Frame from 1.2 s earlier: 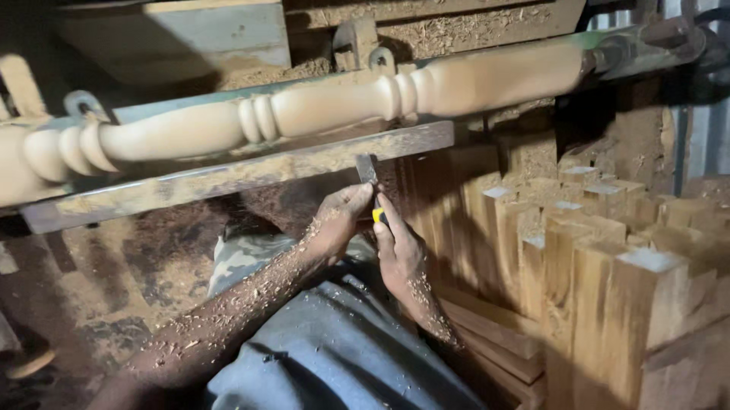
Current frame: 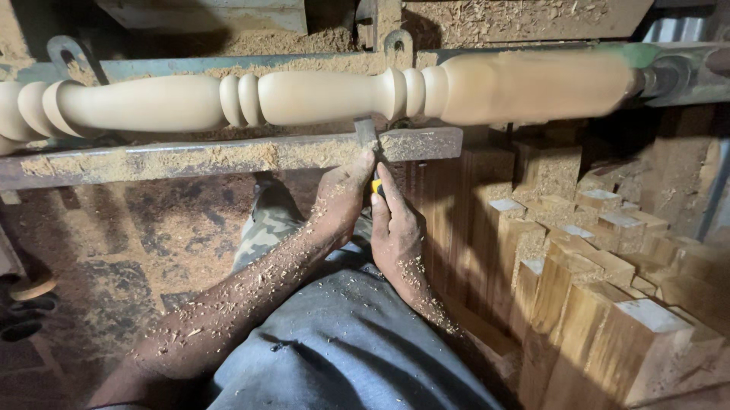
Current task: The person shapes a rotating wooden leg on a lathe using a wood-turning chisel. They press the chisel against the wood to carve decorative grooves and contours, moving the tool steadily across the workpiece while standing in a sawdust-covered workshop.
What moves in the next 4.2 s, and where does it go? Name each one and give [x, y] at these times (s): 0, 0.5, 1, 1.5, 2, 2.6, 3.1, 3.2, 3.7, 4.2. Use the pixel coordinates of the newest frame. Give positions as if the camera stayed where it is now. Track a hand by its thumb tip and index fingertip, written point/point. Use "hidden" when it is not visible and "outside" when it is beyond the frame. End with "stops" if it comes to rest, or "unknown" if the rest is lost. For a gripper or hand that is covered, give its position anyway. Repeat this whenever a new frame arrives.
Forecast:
wood-turning chisel with yellow collar: [374, 169] [378, 169] [378, 167] [377, 166] [367, 167] [346, 170] [327, 174] [322, 176] [299, 180] [274, 184]
left hand: [366, 155]/[382, 173] [369, 155]/[384, 167] [368, 153]/[382, 174] [368, 152]/[381, 173] [362, 151]/[375, 170] [339, 157]/[354, 176] [320, 160]/[335, 182] [316, 159]/[331, 181] [293, 165]/[309, 185] [270, 167]/[286, 188]
right hand: [377, 194]/[382, 164] [379, 194]/[386, 164] [380, 193]/[386, 162] [378, 191]/[384, 160] [369, 193]/[375, 161] [344, 195]/[353, 163] [326, 200]/[334, 168] [320, 201]/[329, 169] [295, 207]/[305, 174] [268, 210]/[281, 177]

